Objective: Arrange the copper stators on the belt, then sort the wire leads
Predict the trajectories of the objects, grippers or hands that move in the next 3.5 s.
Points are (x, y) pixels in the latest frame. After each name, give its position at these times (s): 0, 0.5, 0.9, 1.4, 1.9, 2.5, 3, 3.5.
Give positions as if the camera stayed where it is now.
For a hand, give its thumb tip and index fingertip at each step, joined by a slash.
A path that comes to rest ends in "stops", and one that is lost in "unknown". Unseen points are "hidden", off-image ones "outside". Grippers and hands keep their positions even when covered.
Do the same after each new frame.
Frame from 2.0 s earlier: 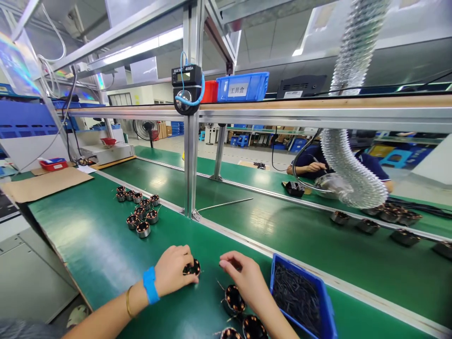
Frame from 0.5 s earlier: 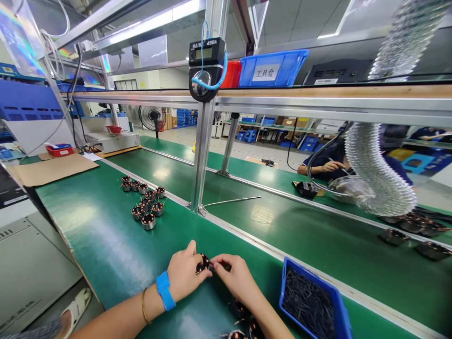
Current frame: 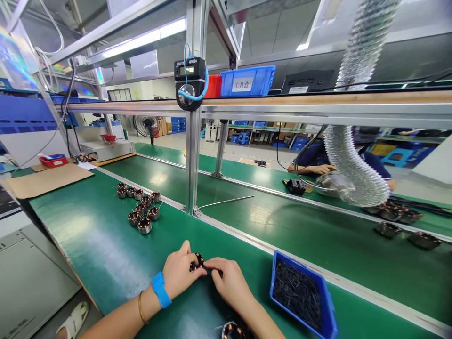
copper-wound stator: (196, 263) (200, 272) (216, 290) (216, 290) (216, 290) hidden hidden hidden
copper-wound stator: (145, 226) (145, 226) (145, 226) (153, 242) (175, 301) (175, 315) stops
left hand: (204, 271)/(198, 268) (205, 279)/(198, 281) (200, 270)/(199, 260) (156, 247)/(159, 246) (175, 316)/(182, 297) (182, 327)/(177, 309) stops
right hand: (214, 271)/(198, 269) (275, 262)/(265, 257) (297, 286)/(294, 292) (299, 271)/(291, 266) (287, 276)/(284, 270) (190, 289)/(182, 293) (190, 290)/(182, 294) (188, 297)/(180, 301)

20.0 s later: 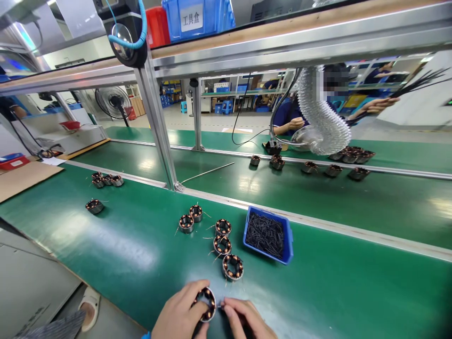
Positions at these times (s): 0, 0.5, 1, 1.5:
copper-wound stator: (204, 304) (203, 305) (205, 287) (210, 274)
left hand: (194, 320)/(209, 311) (202, 319)/(207, 311) (206, 303)/(211, 295) (187, 236)/(187, 235)

